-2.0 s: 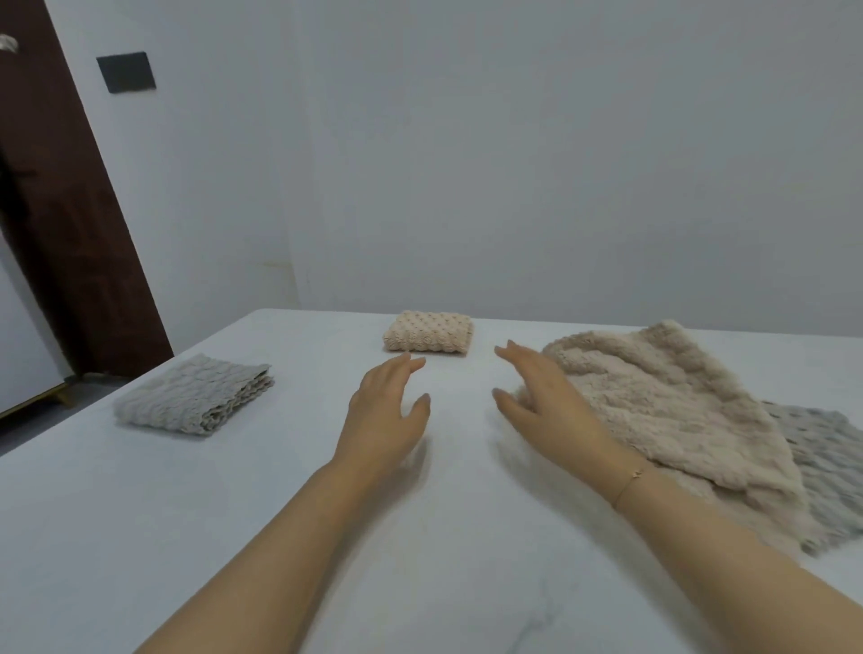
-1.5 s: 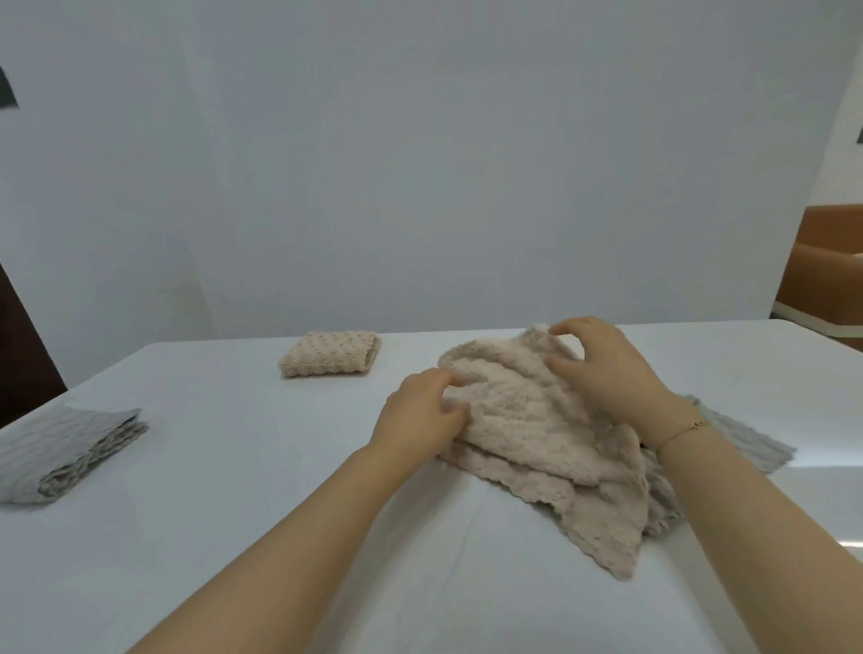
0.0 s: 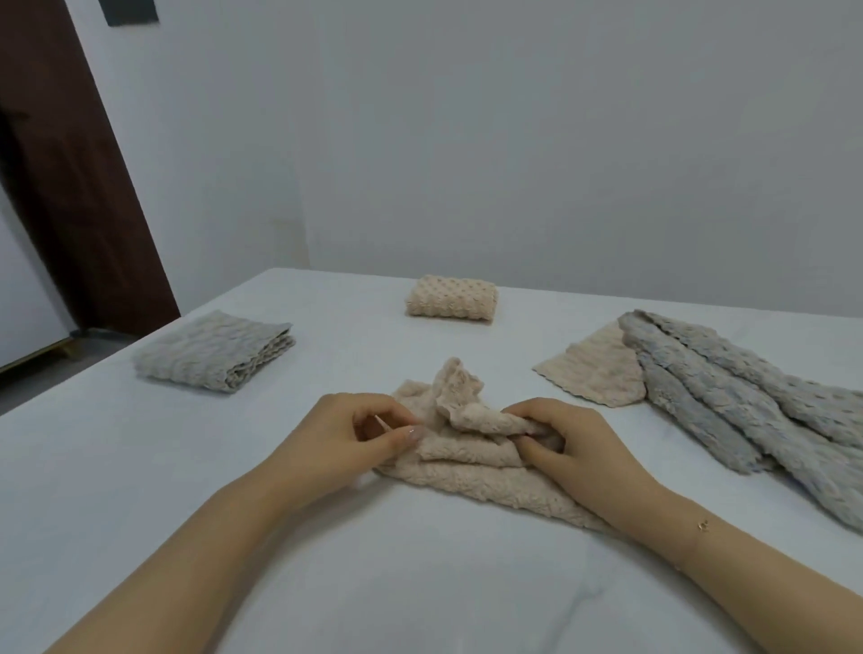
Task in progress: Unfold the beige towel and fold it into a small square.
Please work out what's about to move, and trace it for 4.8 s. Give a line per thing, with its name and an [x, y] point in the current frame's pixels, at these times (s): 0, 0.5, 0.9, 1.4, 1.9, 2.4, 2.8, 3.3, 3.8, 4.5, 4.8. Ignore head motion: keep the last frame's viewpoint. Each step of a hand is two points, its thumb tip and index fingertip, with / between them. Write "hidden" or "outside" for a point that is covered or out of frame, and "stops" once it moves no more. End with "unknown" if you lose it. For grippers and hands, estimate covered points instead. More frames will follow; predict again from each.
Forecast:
beige textured towel: [472, 445] [456, 448] [468, 452] [462, 440] [487, 430] [482, 428] [465, 412] [454, 222] [438, 402] [439, 522] [435, 490]
left hand: [418, 430]/[424, 430] [457, 365]/[463, 378] [449, 416]/[437, 411] [382, 372]/[401, 358] [381, 347]/[411, 377] [377, 347]/[387, 354] [339, 301]/[359, 307] [300, 63]/[305, 80] [269, 331]/[284, 354] [229, 628]/[221, 619] [269, 467]/[252, 484]
right hand: [517, 440]/[493, 428] [500, 457]/[488, 462] [505, 466]/[516, 456] [526, 440]/[510, 404] [568, 383]/[542, 377] [581, 353]/[563, 348] [580, 327]/[577, 331] [629, 70]/[622, 91] [616, 363]/[589, 369] [644, 630]/[627, 594] [571, 458]/[586, 450]

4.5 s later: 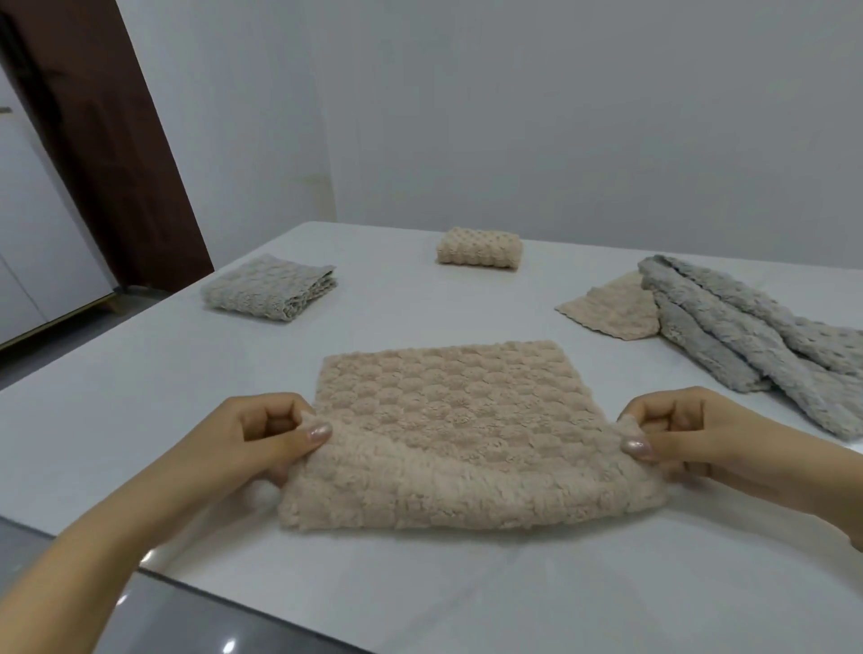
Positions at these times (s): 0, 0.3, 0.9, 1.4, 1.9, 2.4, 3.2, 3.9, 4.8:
beige textured towel: [465, 438] [462, 409] [454, 396] [457, 390] [457, 395] [466, 401] [464, 393] [451, 396] [478, 379]
left hand: [334, 439]/[314, 456] [340, 358]/[322, 377] [341, 343]/[331, 347] [427, 337]/[428, 310] [431, 365]/[432, 328] [399, 332]/[396, 352] [410, 321]/[416, 315] [364, 377]/[364, 338] [445, 415]/[464, 391]
right hand: [637, 466]/[626, 459] [586, 355]/[599, 357] [543, 336]/[552, 340] [496, 335]/[481, 312] [478, 379]/[482, 331] [538, 340]/[532, 339] [511, 329]/[497, 312] [523, 373]/[519, 336] [588, 403]/[588, 393]

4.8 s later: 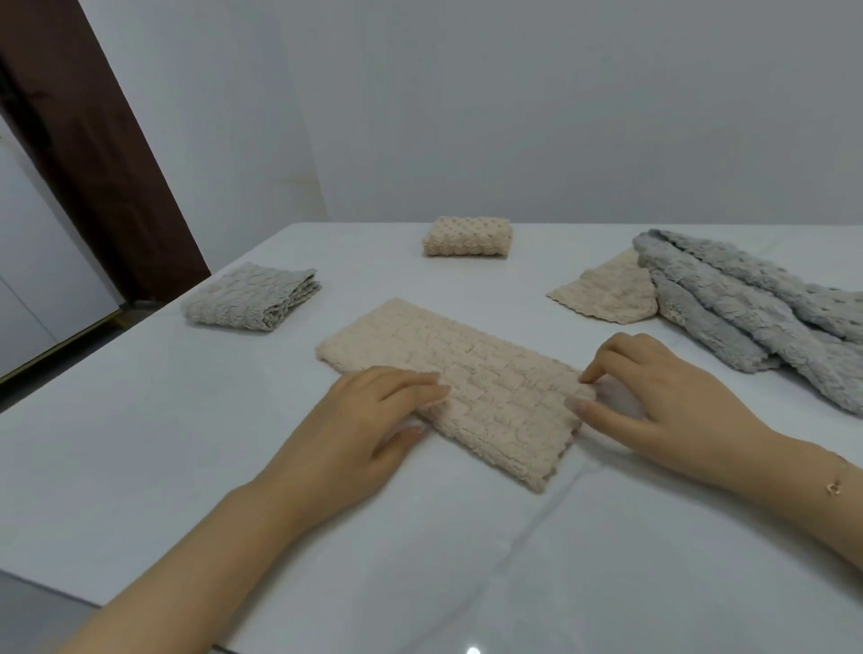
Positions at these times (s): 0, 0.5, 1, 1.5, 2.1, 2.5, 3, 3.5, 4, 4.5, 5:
beige textured towel: [458, 382] [454, 370] [454, 376] [475, 378] [466, 356] [453, 349] [452, 354] [452, 348] [443, 352] [446, 356] [433, 365]
left hand: [425, 422]/[445, 395] [540, 438]/[527, 448] [469, 394]/[485, 399] [503, 445]/[486, 438] [419, 323]/[410, 326] [389, 325]/[381, 325] [383, 323]/[377, 322] [447, 335]/[447, 310] [450, 363]/[444, 322] [408, 307]/[402, 278] [399, 348]/[384, 316]
right hand: [574, 402]/[579, 388] [587, 405]/[562, 378] [579, 415]/[571, 401] [572, 402]/[589, 410] [510, 325]/[500, 329] [457, 316]/[462, 322] [455, 310]/[465, 307] [465, 322]/[472, 306] [483, 340]/[481, 313] [484, 307]/[471, 281] [432, 351]/[431, 313]

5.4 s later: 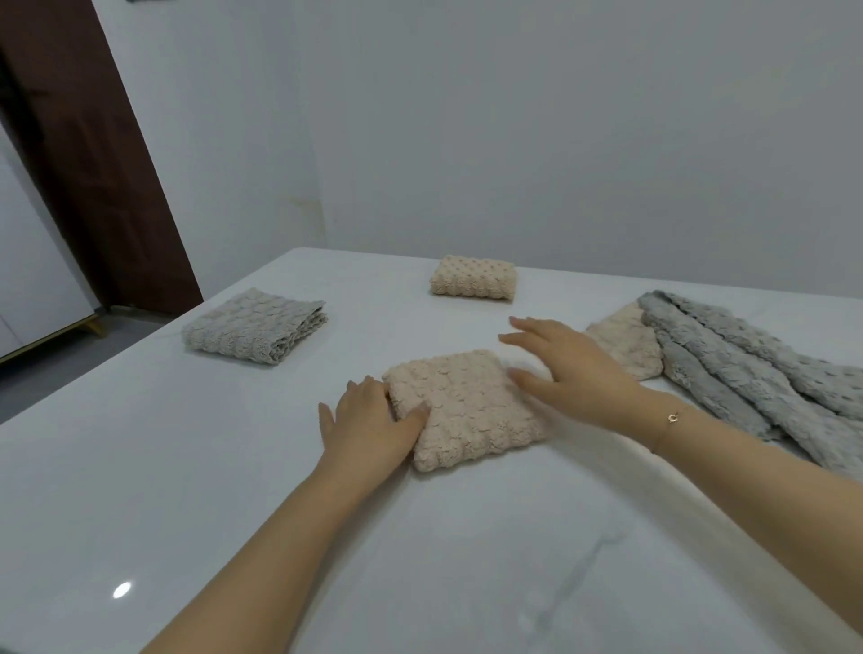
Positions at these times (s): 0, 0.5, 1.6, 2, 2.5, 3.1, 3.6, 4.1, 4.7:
beige textured towel: [465, 409] [513, 383] [608, 284] [652, 252] [688, 271] [695, 296] stops
beige textured towel: [628, 340] [628, 340] [628, 340] [628, 340] [628, 340] [628, 340] [628, 340] [581, 468] [537, 448]
crumpled gray towels: [755, 375] [772, 394] [721, 485] [721, 485] [721, 485] [721, 485] [721, 485] [784, 493] [702, 423]
left hand: [421, 398]/[397, 399] [477, 333]/[456, 318] [605, 238]/[614, 218] [608, 213]/[602, 185] [597, 314]/[596, 306] [598, 318]/[597, 308] [597, 314]/[598, 311] [604, 373]/[597, 357] [478, 344]/[477, 357]
right hand: [507, 367]/[498, 330] [636, 335]/[659, 291] [675, 277]/[672, 214] [664, 238]/[660, 254] [707, 260]/[699, 269] [705, 289]/[723, 296] [727, 285]/[742, 271] [683, 421]/[647, 370] [596, 371]/[578, 344]

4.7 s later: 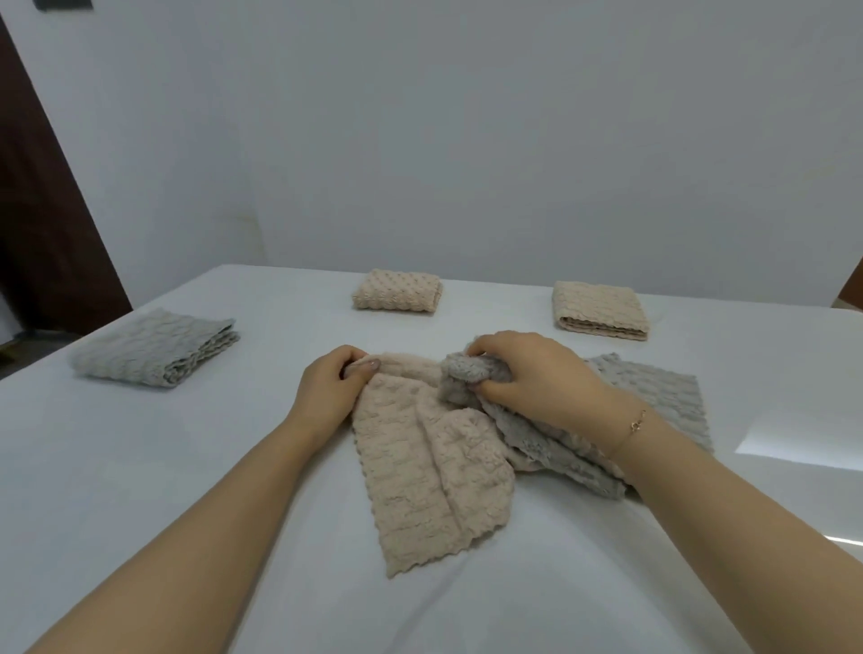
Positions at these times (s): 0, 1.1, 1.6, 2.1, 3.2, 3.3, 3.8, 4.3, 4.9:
beige textured towel: [431, 458] [391, 439] [361, 456] [362, 462] [374, 472] [377, 473] [372, 439] [367, 421] [356, 342]
crumpled gray towels: [580, 425] [593, 415] [561, 402] stops
left hand: [375, 358]/[375, 371] [403, 417]/[399, 417] [336, 390]/[340, 361] [298, 404]/[282, 394] [308, 365]/[327, 382] [321, 390]/[321, 402] [252, 342]/[262, 330] [207, 306]/[229, 315] [202, 221]/[217, 228]
right hand: [477, 380]/[463, 354] [524, 391]/[482, 360] [426, 402]/[416, 379] [387, 405]/[393, 411] [345, 382]/[335, 354] [343, 386]/[334, 356] [364, 370]/[405, 365] [415, 312]/[421, 310] [461, 219]/[463, 220]

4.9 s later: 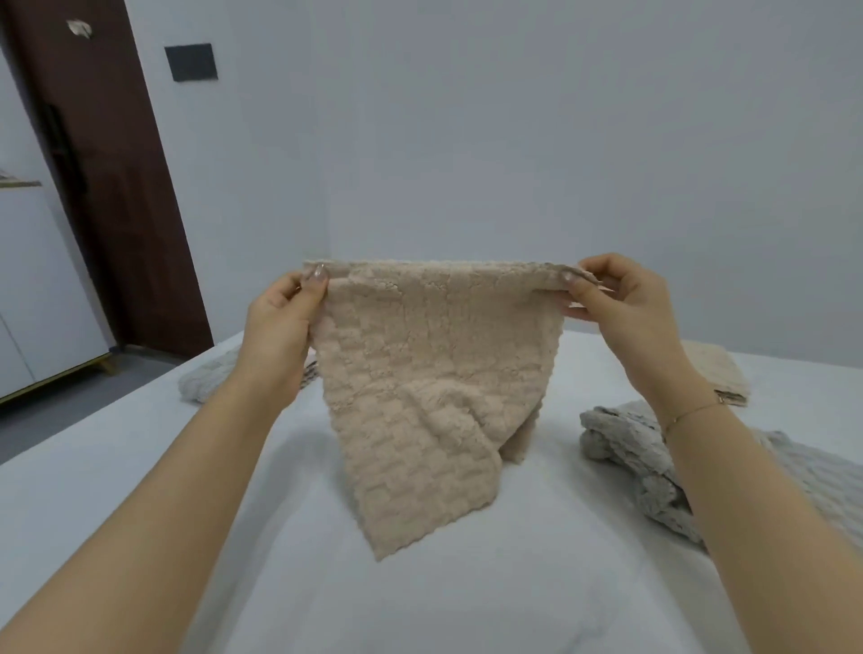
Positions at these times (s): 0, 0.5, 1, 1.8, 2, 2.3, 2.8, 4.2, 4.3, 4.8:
beige textured towel: [434, 384] [415, 345] [381, 563] [399, 519] [398, 518] [393, 516] [395, 515] [389, 519] [389, 518] [384, 527]
left hand: [326, 270]/[339, 277] [285, 262]/[298, 270] [246, 528]/[244, 564] [282, 451]/[274, 474] [283, 448]/[275, 470] [283, 453]/[273, 468] [379, 485]/[387, 462] [506, 544]/[498, 506] [549, 572]/[530, 532] [510, 511]/[499, 529]
right hand: [569, 276]/[572, 278] [554, 314]/[554, 316] [563, 594]/[570, 587] [496, 454]/[509, 470] [494, 444]/[509, 464] [491, 442]/[513, 459] [411, 507]/[416, 445] [520, 430]/[497, 448] [525, 427]/[499, 440] [548, 485]/[502, 432]

